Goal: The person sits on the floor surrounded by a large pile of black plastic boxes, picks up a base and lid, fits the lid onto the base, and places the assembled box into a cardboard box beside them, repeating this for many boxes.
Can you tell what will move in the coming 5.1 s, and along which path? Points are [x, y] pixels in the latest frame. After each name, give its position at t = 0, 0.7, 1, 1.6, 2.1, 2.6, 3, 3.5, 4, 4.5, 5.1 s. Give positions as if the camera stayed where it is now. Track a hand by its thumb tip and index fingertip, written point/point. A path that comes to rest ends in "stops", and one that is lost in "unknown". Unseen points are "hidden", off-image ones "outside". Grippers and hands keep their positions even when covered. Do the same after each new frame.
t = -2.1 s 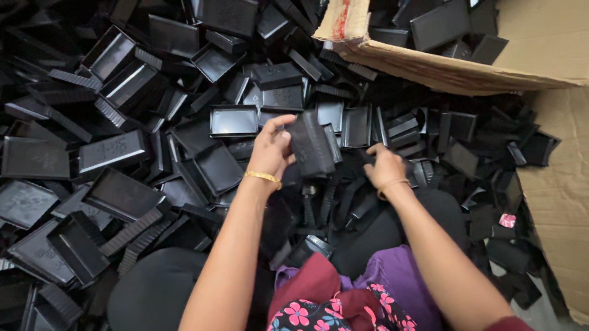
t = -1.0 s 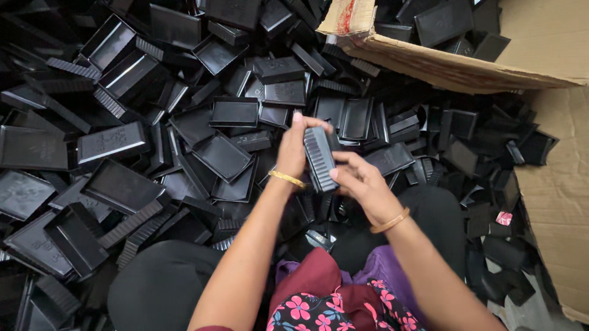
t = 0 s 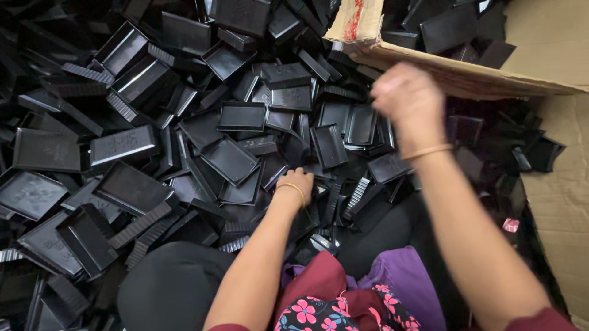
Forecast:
black plastic box base: hidden [324, 143] [308, 161] [316, 155] [314, 165] hidden hidden hidden hidden hidden hidden
black ribbed plastic lid: hidden [354, 131] [327, 151] [325, 151] [317, 159] hidden hidden hidden hidden hidden hidden
black plastic box base: hidden hidden hidden hidden hidden hidden [320, 171] [326, 171] [299, 146] [322, 177] [321, 170]
black ribbed plastic lid: hidden hidden hidden hidden hidden hidden hidden [336, 137] [345, 187] [348, 166] [353, 170]
left hand: [311, 192]/[309, 178] [325, 140]/[327, 131] [291, 126]/[315, 127] [295, 123]/[318, 121] [279, 118]/[290, 133] [318, 156]/[308, 162] [312, 165]/[305, 157] [323, 156]/[325, 126] [280, 112]/[291, 109] [323, 143]/[329, 152] [307, 130]/[332, 132]
right hand: [387, 82]/[390, 77] [367, 142]/[375, 136] [325, 176]/[336, 163] [315, 182]/[329, 153] [330, 183]/[339, 163] [462, 52]/[459, 32] [335, 226]/[329, 187] [350, 177]/[354, 162] [364, 159]/[370, 151] [357, 155]/[362, 142] [348, 174]/[360, 141]

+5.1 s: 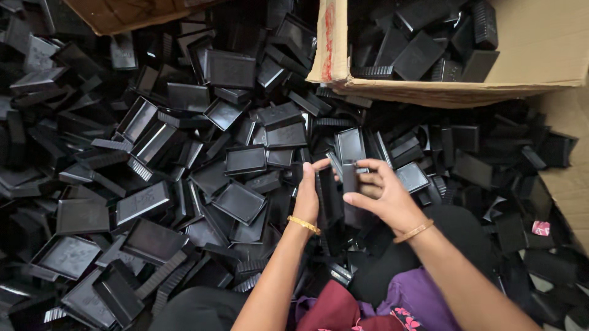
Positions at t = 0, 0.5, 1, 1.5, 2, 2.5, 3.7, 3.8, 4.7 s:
black plastic box base: [325, 198] [335, 219] [319, 205] hidden hidden hidden hidden hidden hidden
black ribbed plastic lid: [354, 195] [341, 213] [321, 197] hidden hidden hidden hidden hidden hidden
black plastic box base: hidden hidden hidden [305, 218] [305, 157] [321, 170] [400, 51] hidden hidden
black ribbed plastic lid: hidden hidden hidden hidden [390, 190] [338, 166] [403, 47] hidden hidden
black plastic box base: [246, 160] [246, 160] [246, 160] [246, 160] [246, 160] [246, 160] [244, 159] [246, 158] [300, 154]
shiny black plastic tray: [410, 177] [410, 177] [410, 177] [410, 177] [410, 177] [410, 177] [410, 177] [410, 177] [380, 222]
left hand: [306, 162]/[331, 160] [308, 163]/[330, 181] [272, 161]/[294, 178] [333, 218]/[331, 210] [301, 175]/[300, 147] [303, 154]/[321, 137] [267, 163]/[263, 153] [266, 170]/[259, 154] [285, 154]/[274, 130]
right hand: [349, 200]/[358, 166] [340, 209]/[333, 200] [337, 221]/[345, 205] [404, 148]/[403, 128] [407, 194]/[387, 173] [341, 170]/[348, 145] [424, 83]/[414, 78] [426, 92]/[411, 83] [336, 211]/[345, 192]

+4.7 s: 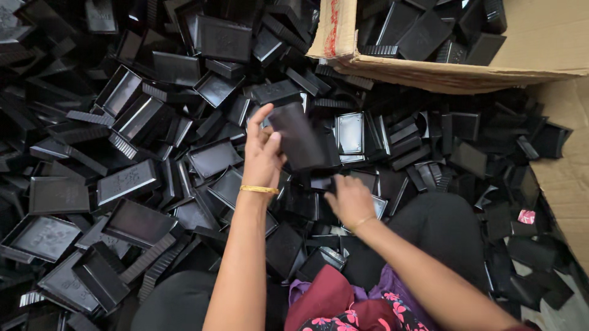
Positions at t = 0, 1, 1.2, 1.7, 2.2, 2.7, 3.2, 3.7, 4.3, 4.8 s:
black plastic box base: [296, 135] [317, 171] [319, 174] [325, 177] [325, 183] hidden hidden hidden hidden hidden
black ribbed plastic lid: hidden [330, 168] [331, 166] [328, 174] [326, 180] hidden hidden hidden hidden hidden
left hand: [281, 136]/[270, 109] [301, 141]/[326, 138] [307, 141]/[330, 137] [305, 145]/[326, 141] [301, 138]/[294, 158] [304, 146]/[309, 143] [340, 222]/[345, 199] [324, 211]/[327, 198] [445, 161]/[460, 137] [386, 98]/[394, 61]
right hand: [329, 195]/[339, 176] [333, 178]/[346, 145] [328, 183]/[339, 152] [334, 192]/[330, 170] [332, 192]/[336, 185] [436, 169]/[435, 167] [416, 194]/[427, 169] [444, 202]/[434, 176] [476, 200]/[468, 185] [495, 246]/[503, 234]

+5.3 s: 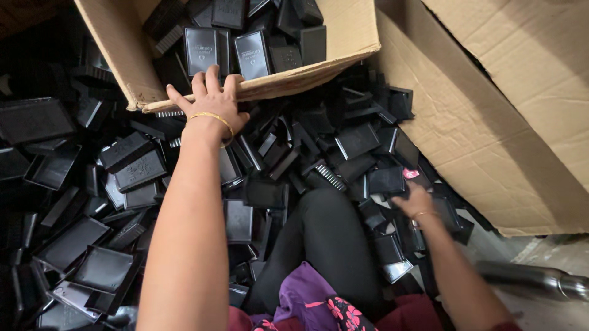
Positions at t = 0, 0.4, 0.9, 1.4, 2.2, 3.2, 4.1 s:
glossy black plastic box half: [386, 181] [386, 183] [362, 185] [239, 243] [239, 243] hidden hidden
black ribbed plastic lid: [326, 177] [326, 177] [326, 177] [319, 174] [274, 190] hidden hidden
right hand: [386, 194]/[403, 173] [377, 207]/[410, 170] [380, 207]/[378, 187] [328, 188]/[336, 178] [318, 208]/[310, 190] [372, 176]/[365, 174] [367, 194]/[394, 172]

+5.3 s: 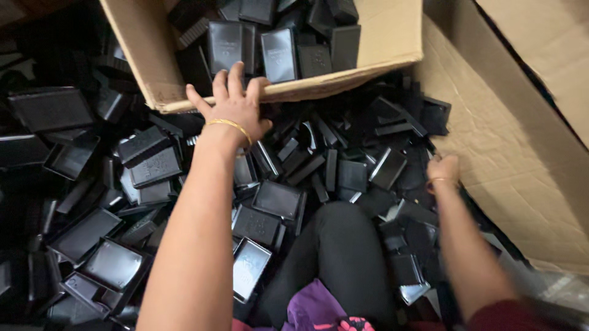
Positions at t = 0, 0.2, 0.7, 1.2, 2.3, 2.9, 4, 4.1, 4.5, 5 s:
black plastic tray: hidden [414, 177] [351, 176] [271, 224] [271, 224] [271, 224] hidden hidden hidden hidden
closed black plastic box: hidden hidden hidden hidden hidden hidden [453, 200] [455, 206] [401, 55] hidden
right hand: [429, 145]/[432, 144] [409, 149]/[428, 147] [388, 185]/[385, 172] [367, 68]/[370, 49] [432, 132]/[448, 116] [436, 161]/[453, 157] [429, 210]/[471, 211] [435, 207]/[478, 204] [495, 150]/[487, 128] [396, 263]/[392, 240]

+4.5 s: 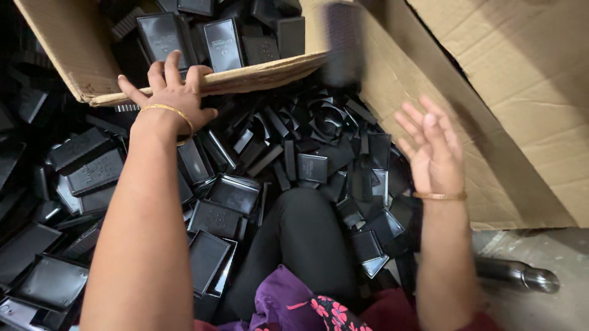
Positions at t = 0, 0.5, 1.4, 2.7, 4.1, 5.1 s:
shiny black plastic tray: [375, 266] [375, 266] [368, 253] hidden hidden hidden
left hand: [215, 115]/[207, 72] [216, 115]/[206, 69] [211, 115]/[202, 69] [210, 116]/[201, 70] stops
right hand: [430, 127]/[423, 109] [360, 244]/[355, 223] [364, 258]/[373, 243] [393, 173]/[390, 159] [341, 152]/[346, 135] [384, 173]/[385, 173]

